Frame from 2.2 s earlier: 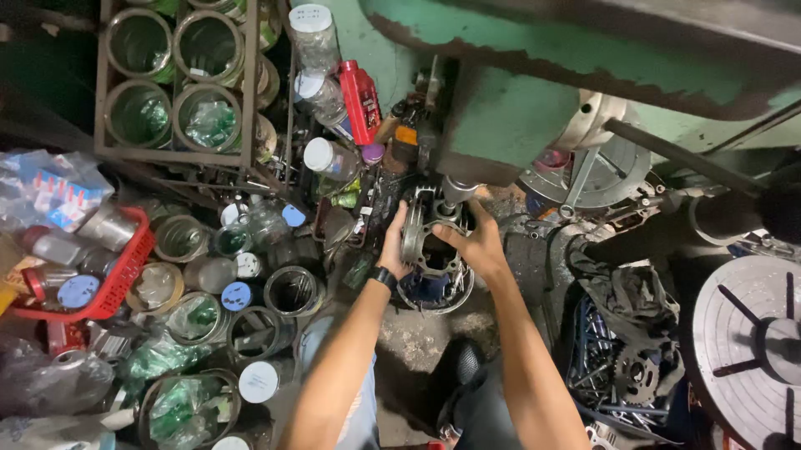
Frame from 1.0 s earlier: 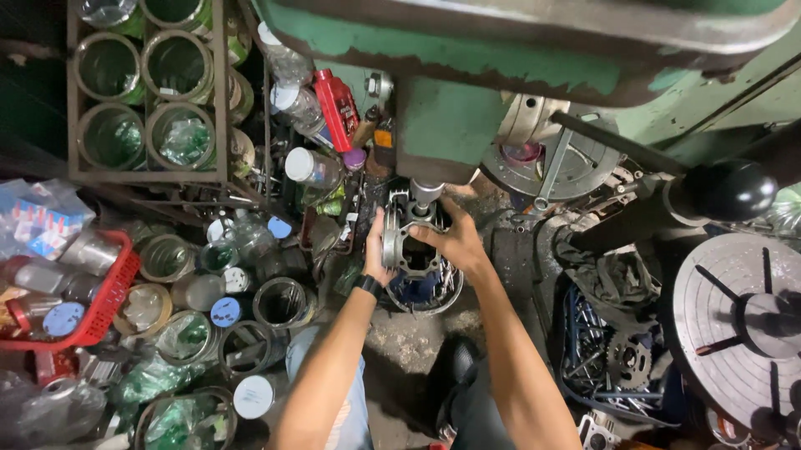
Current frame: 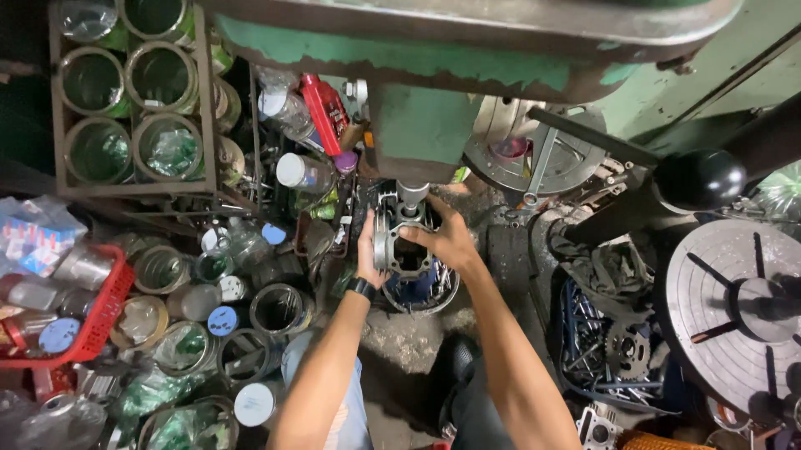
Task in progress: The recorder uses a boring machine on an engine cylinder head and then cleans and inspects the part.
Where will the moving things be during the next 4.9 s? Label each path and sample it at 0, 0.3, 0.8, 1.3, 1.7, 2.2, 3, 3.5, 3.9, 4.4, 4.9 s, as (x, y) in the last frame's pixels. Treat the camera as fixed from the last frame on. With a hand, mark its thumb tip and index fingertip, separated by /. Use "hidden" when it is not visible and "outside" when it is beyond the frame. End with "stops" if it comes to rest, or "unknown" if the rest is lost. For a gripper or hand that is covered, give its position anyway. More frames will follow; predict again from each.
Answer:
left hand: (369, 215)/(394, 219) (368, 214)/(390, 220) (368, 216)/(392, 219) (368, 215)/(393, 217) (368, 215)/(393, 216) (368, 216)/(395, 219) (368, 216)/(391, 217) (367, 217)/(392, 220) (369, 217)/(394, 218) (378, 278)/(378, 266) (508, 179)/(514, 160)

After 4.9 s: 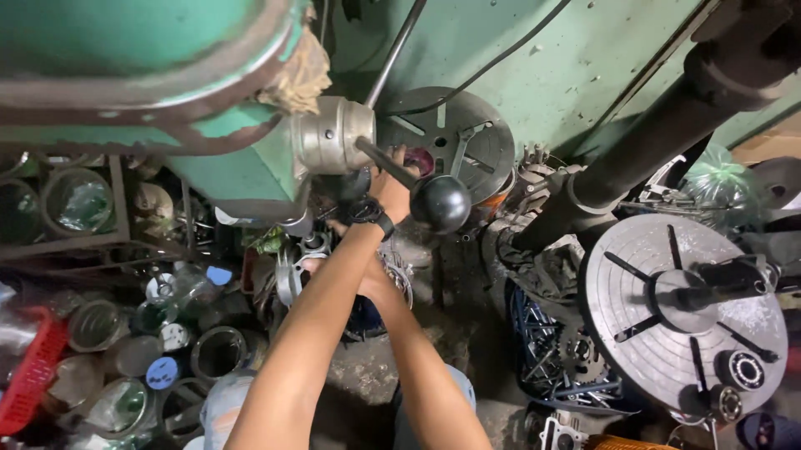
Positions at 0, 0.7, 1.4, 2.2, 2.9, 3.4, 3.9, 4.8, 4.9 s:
silver engine cylinder head: (304, 266) (306, 266) (321, 239) (320, 259) stops
left hand: (416, 190)/(418, 171) (426, 178)/(419, 170) (278, 256)/(331, 245) (289, 237)/(320, 230) (289, 236)/(320, 235) stops
right hand: (307, 270)/(331, 223) (309, 267)/(332, 223) (356, 254)/(359, 228) (305, 257)/(323, 227) (302, 255)/(318, 221) (302, 254)/(322, 219) (303, 255)/(320, 222) (308, 255)/(333, 220) (306, 256)/(330, 220)

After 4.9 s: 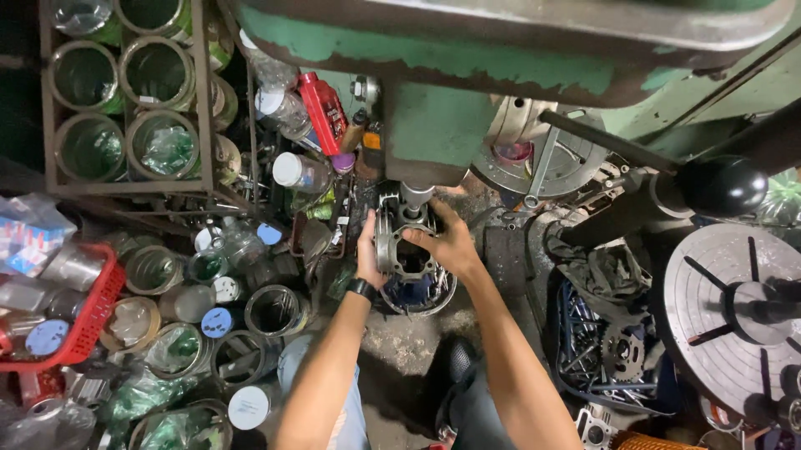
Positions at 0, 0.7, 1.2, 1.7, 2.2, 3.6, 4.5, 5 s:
left hand: (370, 211)/(395, 212) (369, 213)/(393, 215) (366, 215)/(390, 216) (368, 214)/(394, 215) (367, 215)/(391, 215) (368, 214)/(391, 217) (521, 261)/(525, 238) (501, 176)/(505, 148)

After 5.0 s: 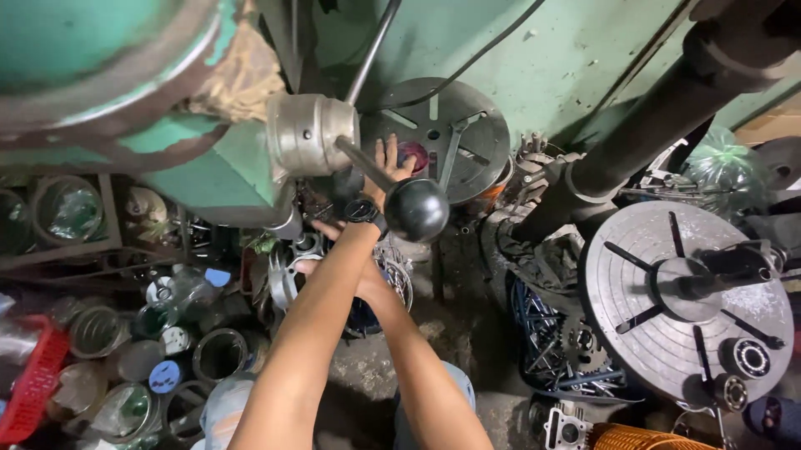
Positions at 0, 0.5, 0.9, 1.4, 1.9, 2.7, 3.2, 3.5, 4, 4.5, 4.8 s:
silver engine cylinder head: (297, 271) (295, 268) (298, 246) (310, 261) (306, 268) stops
left hand: (414, 187)/(413, 158) (420, 179)/(416, 166) (249, 263)/(301, 257) (274, 242)/(301, 243) (275, 243)/(312, 241) (273, 244)/(306, 243) stops
right hand: (302, 273)/(318, 224) (299, 270)/(314, 221) (320, 258)/(321, 222) (296, 262)/(310, 230) (291, 266)/(304, 229) (288, 264)/(306, 223) (287, 264)/(305, 224) (285, 265)/(303, 225) (285, 265)/(302, 226) (289, 266)/(310, 227) (287, 267)/(308, 229)

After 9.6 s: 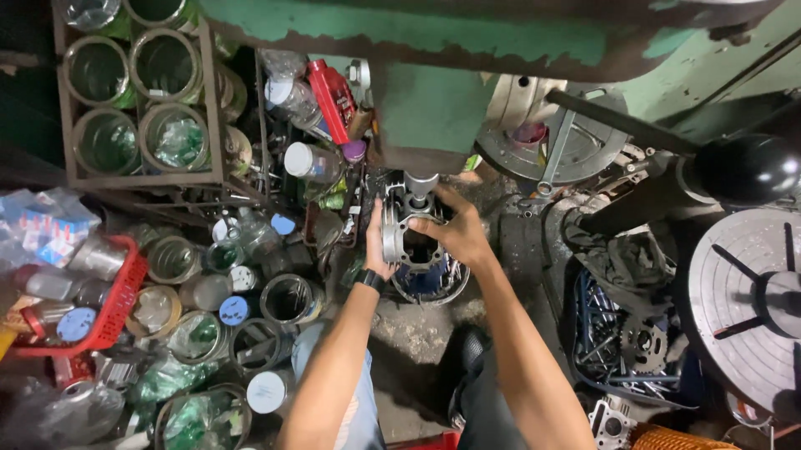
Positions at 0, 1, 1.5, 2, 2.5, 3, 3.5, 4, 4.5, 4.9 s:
left hand: (377, 203)/(403, 204) (379, 203)/(403, 202) (534, 259)/(540, 237) (537, 163)/(531, 104) (513, 165)/(524, 149) (518, 161)/(526, 148) (576, 161)/(572, 131) (366, 230)/(415, 225) (382, 199)/(418, 205) (379, 201)/(413, 203)
right hand: (411, 226)/(430, 187) (415, 228)/(432, 187) (428, 234)/(441, 187) (426, 234)/(430, 200) (432, 232)/(437, 198) (426, 228)/(427, 195) (417, 232)/(425, 187) (424, 226)/(429, 191) (418, 227)/(429, 197) (414, 225)/(426, 191)

